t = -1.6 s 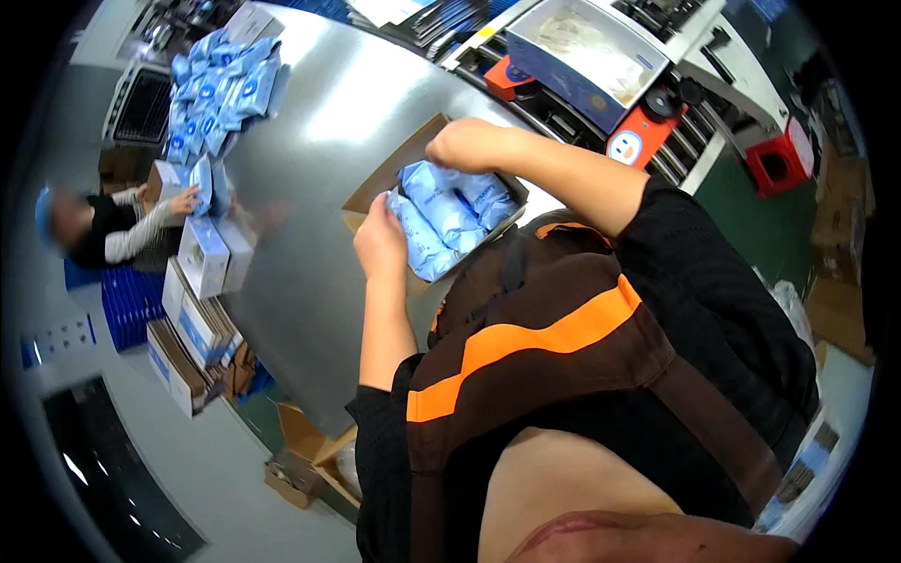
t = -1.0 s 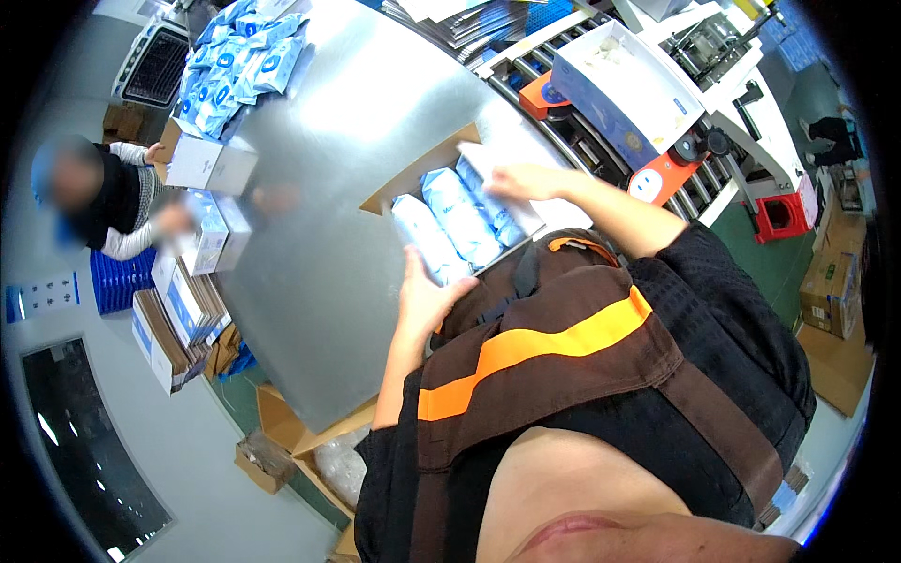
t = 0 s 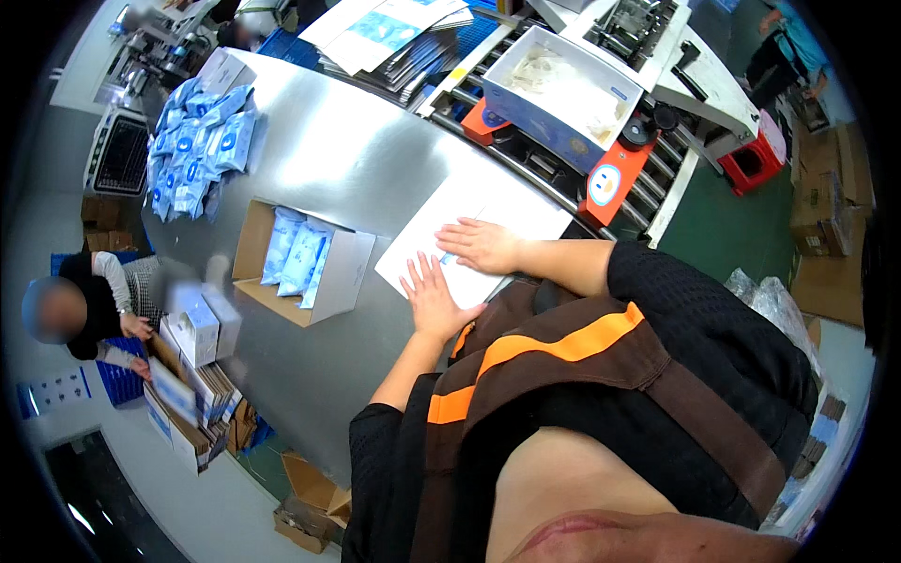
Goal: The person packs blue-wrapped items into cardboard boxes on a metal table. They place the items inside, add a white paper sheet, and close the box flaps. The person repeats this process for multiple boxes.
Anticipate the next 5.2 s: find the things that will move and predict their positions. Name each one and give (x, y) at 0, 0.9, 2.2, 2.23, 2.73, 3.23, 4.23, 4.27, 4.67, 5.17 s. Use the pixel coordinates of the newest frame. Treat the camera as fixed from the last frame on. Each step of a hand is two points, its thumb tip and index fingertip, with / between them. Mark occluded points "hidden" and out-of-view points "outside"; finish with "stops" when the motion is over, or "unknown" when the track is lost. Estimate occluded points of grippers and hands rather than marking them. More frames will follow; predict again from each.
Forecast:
white and blue cardboard box of blue packs: (472, 232) (548, 160) (748, 41) (748, 41) (748, 41) (748, 41) hidden hidden hidden hidden
white and blue cardboard box of blue packs: (298, 262) (298, 262) (298, 262) (298, 262) (451, 243) (444, 229) (490, 205) (497, 196) (537, 165) (726, 16)
left hand: (482, 302)/(430, 253) (541, 247)/(493, 203) (473, 273)/(460, 250) (470, 271)/(457, 250) (431, 288)/(398, 266) (478, 266)/(444, 270) (506, 271)/(464, 221) (518, 262)/(474, 212) (553, 204)/(535, 164) (497, 261)/(490, 250)
right hand: (460, 261)/(440, 242) (518, 205)/(509, 174) (497, 244)/(491, 248) (491, 250)/(487, 253) (464, 201)/(464, 189) (458, 243)/(470, 241) (496, 219)/(478, 199) (506, 211)/(489, 190) (544, 116)/(531, 98) (589, 89)/(585, 85)

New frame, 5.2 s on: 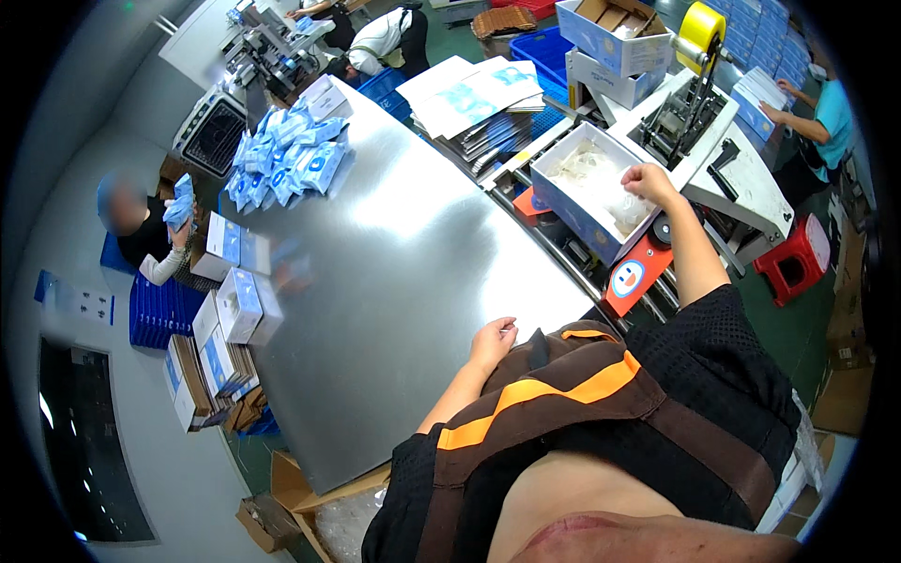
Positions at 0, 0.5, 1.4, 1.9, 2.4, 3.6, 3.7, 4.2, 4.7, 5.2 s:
clear plastic adhesive hook: (631, 201) (460, 271) (477, 334) (471, 332) (471, 326) (479, 330) (482, 328) (484, 331) (488, 328) (484, 345)
left hand: (514, 329)/(512, 319) (489, 290)/(489, 272) (484, 327)/(484, 314) (480, 322)/(482, 322) (482, 323)/(483, 319) (483, 346)/(470, 319) (484, 347)/(472, 320) (475, 335)/(476, 318) (473, 331)/(475, 323) (473, 351)/(469, 340)
right hand: (628, 187)/(625, 183) (489, 277)/(483, 275) (524, 244)/(520, 243) (625, 190)/(620, 173) (625, 179)/(624, 180) (504, 328)/(492, 308) (504, 327)/(493, 307) (502, 328)/(495, 314) (500, 322)/(492, 308) (493, 337)/(484, 332)

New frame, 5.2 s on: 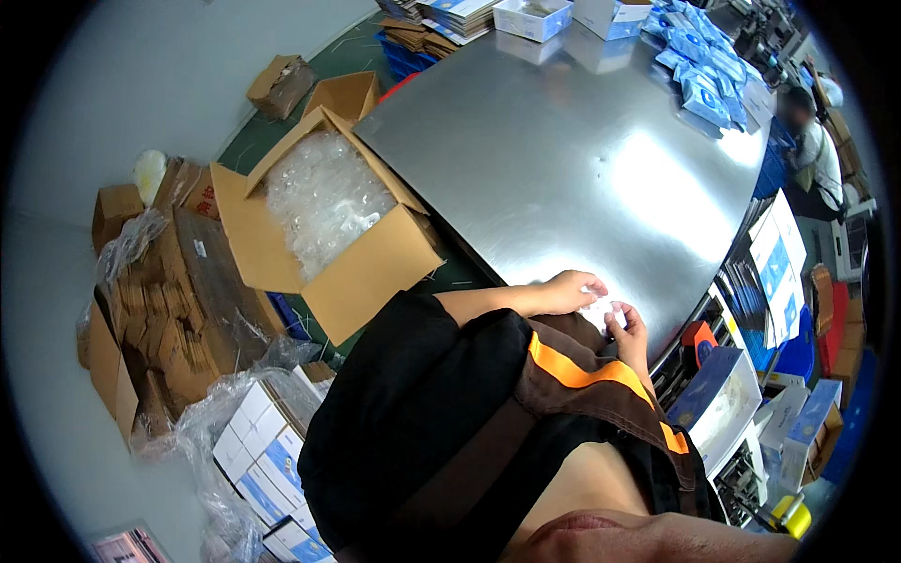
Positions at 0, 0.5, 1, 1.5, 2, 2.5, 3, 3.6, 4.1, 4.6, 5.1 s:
white and blue cardboard box of blue packs: (611, 14) (611, 14) (611, 14) (582, 93) (611, 137) (644, 221) (623, 255) (626, 256) (619, 258) (615, 256) (627, 289)
clear plastic adhesive hook: (600, 308) (587, 312) (566, 206) (523, 178) (488, 157) (586, 157) hidden hidden hidden hidden hidden
left hand: (596, 299)/(604, 292) (583, 302)/(589, 298) (556, 202)/(557, 202) (481, 164)/(479, 160) (484, 159)/(478, 158) (585, 149)/(587, 149) (610, 238)/(620, 226) (562, 226)/(568, 212) (598, 278)/(596, 252) (577, 244)/(562, 222) (597, 257)/(584, 256)
right hand: (608, 317)/(611, 306) (591, 323)/(594, 313) (613, 297)/(615, 298) (625, 209)/(633, 202) (633, 218)/(637, 214) (615, 307)/(617, 307) (647, 257)/(646, 252) (680, 287)/(693, 278) (633, 276)/(631, 278) (617, 239)/(630, 225) (618, 289)/(640, 274)

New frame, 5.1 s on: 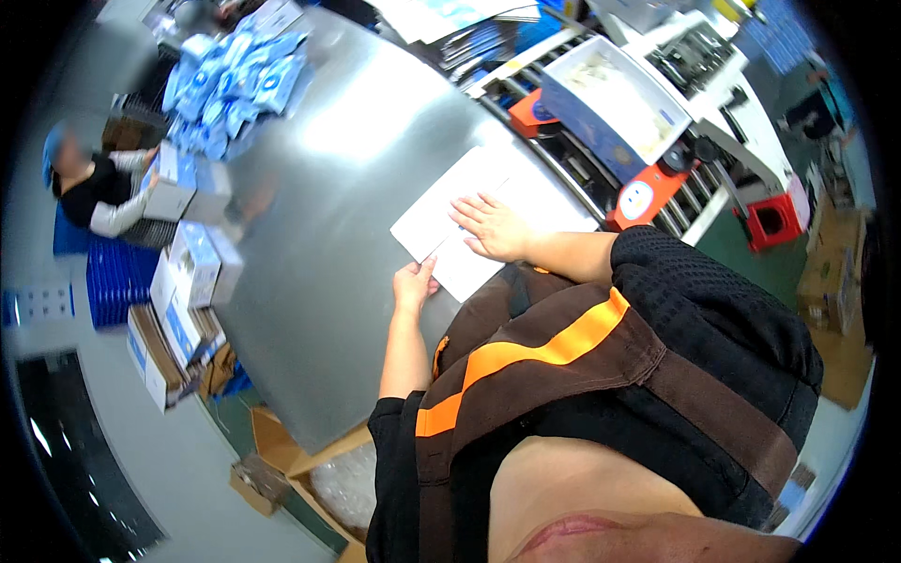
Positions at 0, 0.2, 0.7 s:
white and blue cardboard box of blue packs: (472, 225) (526, 198) (576, 165)
left hand: (436, 255)/(436, 266) (490, 224)/(487, 235) (489, 241)/(484, 237)
right hand: (471, 239)/(455, 211) (531, 206)/(517, 175) (609, 110)/(609, 103)

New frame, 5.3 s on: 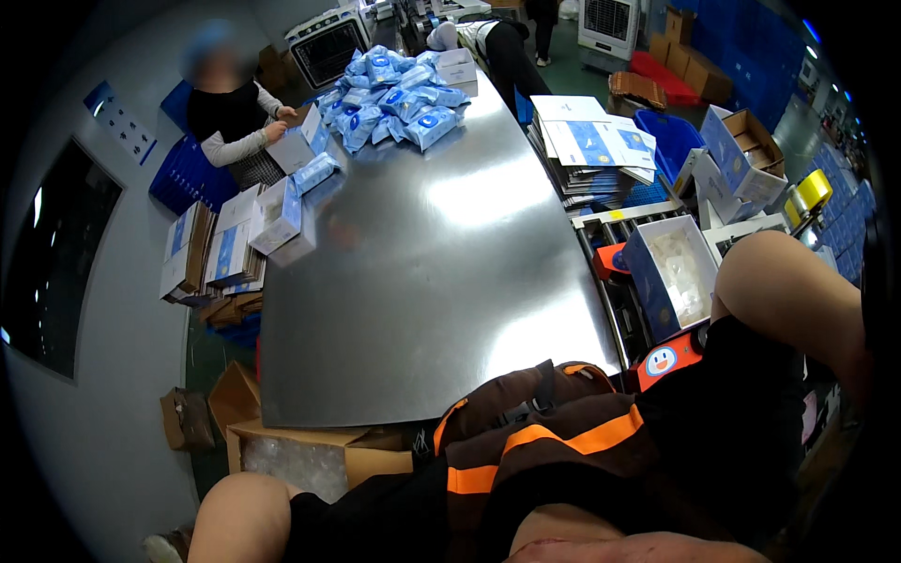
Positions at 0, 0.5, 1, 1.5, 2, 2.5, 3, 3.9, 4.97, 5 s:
white and blue cardboard box of blue packs: (298, 141) (298, 141) (298, 141) (480, 238) (497, 296) (495, 312) (503, 312) (499, 310) (634, 313) (634, 313)
clear plastic adhesive hook: hidden hidden hidden (393, 390) (453, 287) hidden hidden hidden hidden hidden

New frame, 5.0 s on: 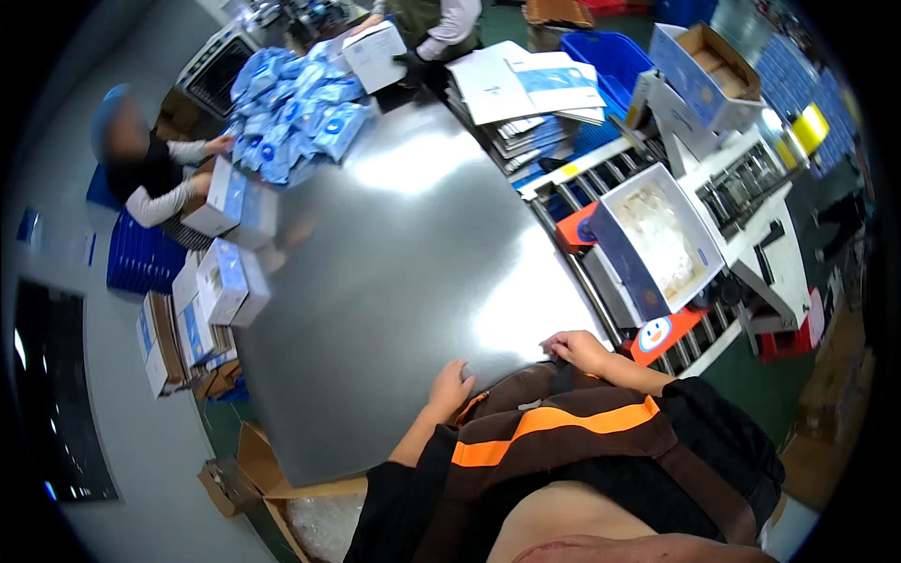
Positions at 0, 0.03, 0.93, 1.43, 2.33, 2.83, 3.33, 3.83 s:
left hand: (475, 376)/(465, 361) (468, 383)/(458, 368) (454, 412)/(446, 402) (454, 409)/(447, 400) (454, 411)/(451, 406) (453, 408)/(448, 401) (453, 409)/(449, 403) (452, 408)/(418, 397)
right hand: (553, 347)/(547, 345) (550, 348)/(544, 345) (520, 362)/(519, 359) (517, 358)/(531, 354) (538, 353)/(538, 342) (535, 347)/(535, 334) (540, 352)/(539, 323) (520, 323)/(523, 313)

